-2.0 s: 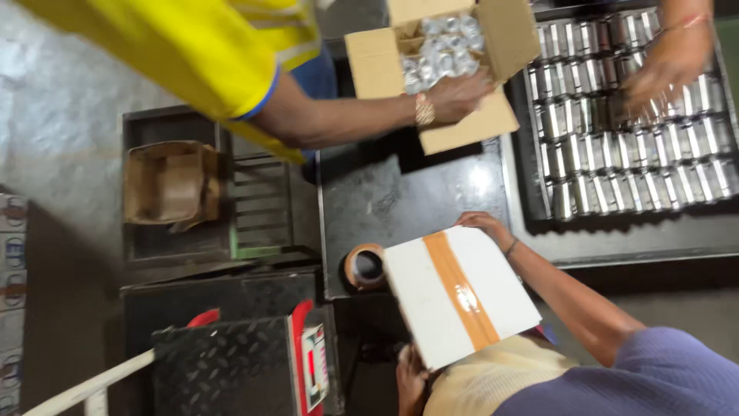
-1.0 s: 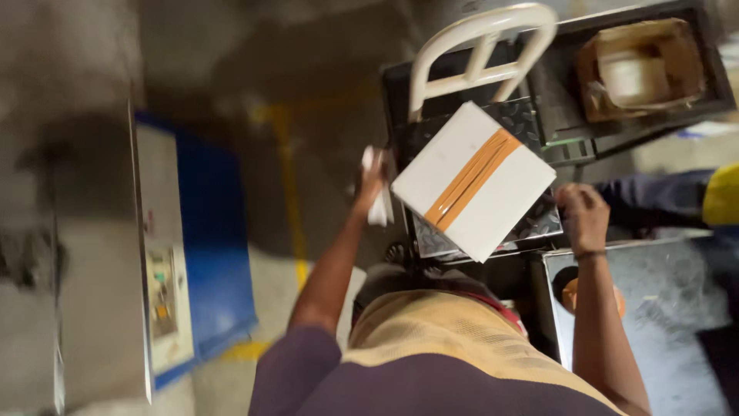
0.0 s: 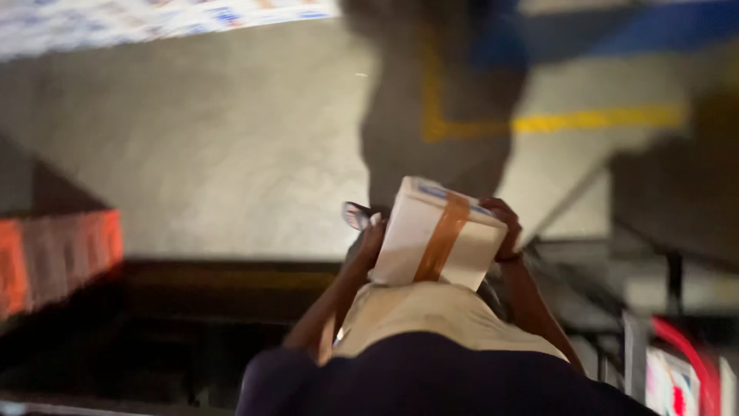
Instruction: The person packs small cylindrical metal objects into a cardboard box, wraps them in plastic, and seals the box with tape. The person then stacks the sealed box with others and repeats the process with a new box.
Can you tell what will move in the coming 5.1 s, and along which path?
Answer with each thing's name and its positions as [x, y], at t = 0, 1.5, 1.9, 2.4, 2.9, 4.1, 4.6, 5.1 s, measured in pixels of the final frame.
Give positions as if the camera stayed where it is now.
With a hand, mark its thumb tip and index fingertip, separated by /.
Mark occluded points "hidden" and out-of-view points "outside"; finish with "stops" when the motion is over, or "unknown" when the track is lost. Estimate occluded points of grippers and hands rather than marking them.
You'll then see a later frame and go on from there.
white taped carton: [439, 237] outside outside hidden hidden hidden hidden hidden
bundle of plastic sleeves: hidden outside [238, 21] [317, 70] [390, 78] [440, 219] [429, 255] [441, 350]
left hand: [383, 209]/[399, 213] outside [213, 33]/[223, 35] [304, 111]/[304, 110] [389, 121]/[390, 114] [430, 238]/[429, 233] [420, 270]/[424, 261] [404, 345]/[440, 396]
right hand: [511, 226]/[487, 202] outside outside [232, 96]/[235, 98] [310, 237]/[309, 233] outside outside [350, 356]/[345, 371]

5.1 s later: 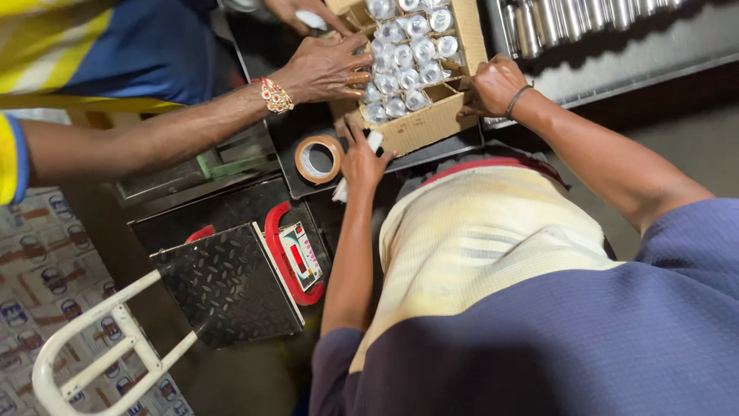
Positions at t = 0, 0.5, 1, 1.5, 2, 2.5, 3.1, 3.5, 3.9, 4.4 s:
cardboard box with dividers: [410, 69] [424, 102] [424, 92] [416, 72] stops
bundle of plastic sleeves: [359, 164] [391, 178] [391, 167] [453, 123] [395, 137] [426, 115] [413, 141] [409, 158] [417, 124] [439, 124]
steel cylinder: hidden hidden hidden hidden hidden [523, 28] [491, 94] [449, 107] hidden hidden
clear plastic sleeve: hidden hidden hidden [434, 89] [435, 102] [462, 98] [473, 89] [449, 104] hidden hidden
left hand: [398, 149]/[344, 111] [429, 176]/[378, 134] [387, 144]/[384, 122] [432, 97]/[436, 85] [435, 107]/[422, 109] [447, 99]/[441, 105] [411, 101]/[420, 111] [397, 120]/[402, 132] [410, 88]/[415, 75] [453, 88]/[442, 84]
right hand: [459, 117]/[461, 86] [474, 110]/[493, 105] [459, 124]/[467, 108] [467, 86]/[473, 87] [495, 77]/[507, 40] [535, 20]/[532, 33] [480, 106]/[479, 92] [441, 117]/[449, 94] [436, 99]/[444, 86] [467, 103]/[458, 71]

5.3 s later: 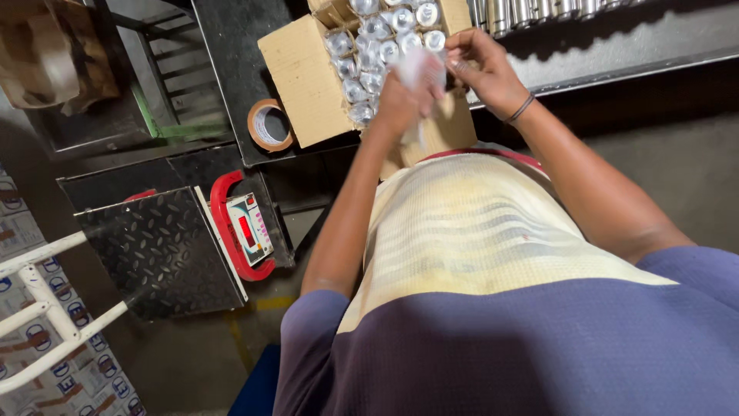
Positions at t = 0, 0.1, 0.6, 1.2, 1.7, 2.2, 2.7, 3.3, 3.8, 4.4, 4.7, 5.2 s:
bundle of plastic sleeves: [411, 104] [398, 95] [381, 128] [408, 101] [392, 85] [412, 68] [455, 84] [382, 126] [393, 94] [397, 49] [406, 42] [402, 40]
steel cylinder: [445, 67] [445, 98] [433, 84] hidden hidden hidden hidden hidden hidden hidden hidden hidden
steel cylinder: hidden hidden hidden hidden hidden outside [467, 79] [440, 40] [487, 37] [469, 57] [470, 57] [449, 54]
clear plastic sleeve: [423, 69] [436, 83] [431, 81] hidden hidden hidden hidden hidden hidden hidden hidden hidden
clear plastic sleeve: hidden hidden hidden [402, 52] [434, 70] [448, 53] [438, 64] [438, 40] [478, 33] [461, 49] [467, 52] [445, 50]
left hand: [434, 75]/[442, 65] [407, 62]/[416, 62] [379, 79]/[378, 87] [393, 71]/[397, 52] [415, 81]/[404, 78] [428, 65]/[417, 61] [460, 88]/[465, 83] [390, 88]/[398, 92] [405, 88]/[394, 84] [429, 30]/[433, 5] [437, 20]/[444, 3] [430, 26]/[434, 12]
right hand: [450, 68]/[437, 67] [455, 66]/[437, 69] [438, 90]/[437, 72] [418, 61]/[422, 60] [460, 68]/[470, 18] outside/[540, 22] [468, 61]/[464, 45] [441, 68]/[438, 58] [489, 8]/[481, 5] [472, 35]/[468, 34] [480, 37]/[472, 38] [445, 70]/[446, 44]

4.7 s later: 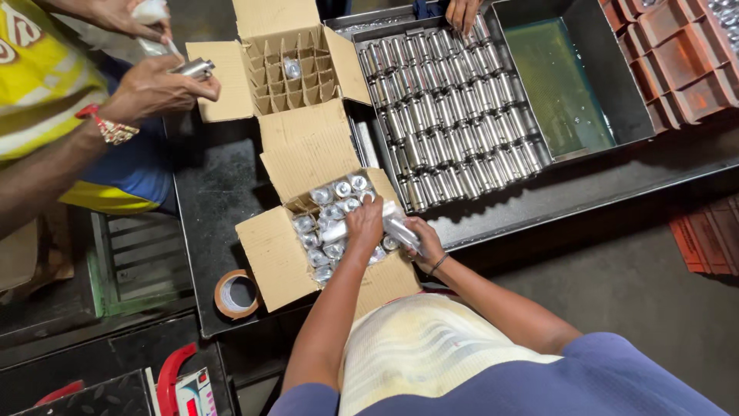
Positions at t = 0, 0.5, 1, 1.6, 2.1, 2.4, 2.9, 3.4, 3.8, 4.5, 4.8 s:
bundle of plastic sleeves: [352, 224] [349, 224] [329, 267] [328, 277] [354, 273] [317, 254] [353, 255] [312, 311] [316, 311] [309, 293] [320, 257]
steel cylinder: [402, 232] [386, 232] [363, 217] hidden hidden hidden hidden hidden hidden hidden hidden
steel cylinder: hidden hidden hidden hidden hidden hidden [364, 241] [336, 215] [316, 197] stops
clear plastic sleeve: [398, 229] [382, 229] [363, 217] hidden hidden hidden hidden hidden hidden hidden hidden
clear plastic sleeve: hidden hidden hidden hidden [384, 273] [352, 243] [354, 247] [332, 217] [316, 197] stops
left hand: [373, 209]/[377, 199] [368, 213]/[370, 204] [338, 242]/[334, 241] [312, 257]/[315, 250] [367, 254]/[364, 241] [331, 247]/[325, 251] [357, 244]/[358, 238] [300, 281]/[311, 287] [305, 283]/[315, 289] [296, 275]/[297, 264] [340, 246]/[336, 254]
right hand: [406, 219]/[400, 220] [384, 243]/[382, 225] [358, 223]/[361, 210] [340, 267]/[340, 246] [372, 265]/[357, 233] unknown

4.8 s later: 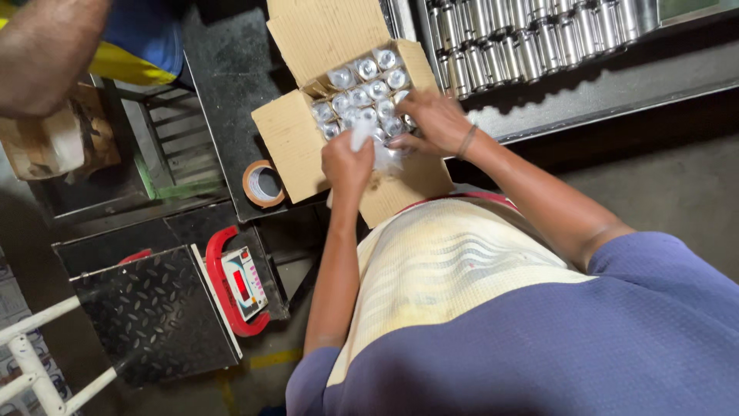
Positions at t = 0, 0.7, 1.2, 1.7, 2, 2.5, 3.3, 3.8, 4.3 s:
bundle of plastic sleeves: [352, 150] [363, 126] [363, 128] [336, 182] [343, 181] [346, 165] [347, 167] [388, 148] [352, 128]
steel cylinder: hidden outside [402, 110] [381, 131] [310, 93] [318, 90] [309, 90] stops
clear plastic sleeve: [383, 153] [382, 114] [378, 110] [367, 135] [302, 92] [318, 90] [309, 90] stops
clear plastic sleeve: hidden hidden hidden hidden hidden hidden hidden [406, 153] [382, 125]
left hand: [374, 138]/[369, 147] [378, 116]/[368, 122] [381, 118]/[381, 118] [344, 165]/[346, 169] [354, 159]/[343, 168] [354, 155]/[340, 150] [335, 133]/[334, 121] [403, 123]/[402, 131] [368, 118]/[364, 125]
right hand: [398, 142]/[394, 117] [452, 24]/[486, 3] [418, 118]/[417, 113] [394, 142]/[386, 124] [304, 98]/[306, 80] [304, 94]/[307, 80] [352, 148]/[354, 136] [407, 143]/[403, 113] [493, 74]/[515, 76]

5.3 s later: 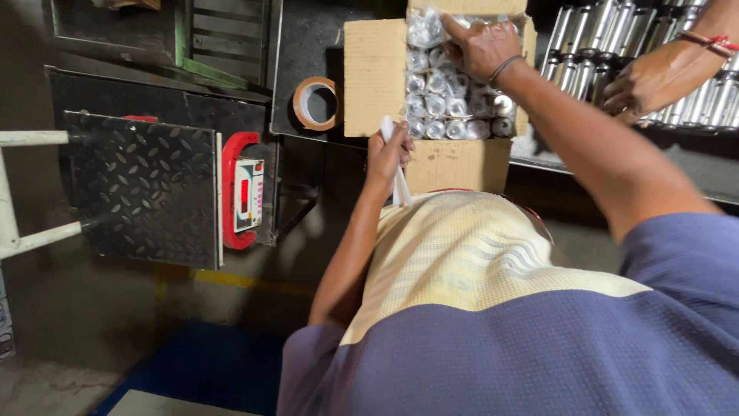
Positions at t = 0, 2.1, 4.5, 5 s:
cardboard box with dividers: [456, 83] [419, 127] [407, 128] [410, 148]
brown tape roll: [318, 104] [318, 104] [439, 129] hidden
bundle of plastic sleeves: [394, 159] [329, 108] [382, 160] [382, 161]
steel cylinder: [417, 35] [388, 81] hidden hidden
clear plastic sleeve: [417, 35] [388, 81] hidden hidden
left hand: [402, 123]/[404, 138] [367, 131]/[317, 78] [451, 164]/[426, 132] [437, 172]/[417, 153]

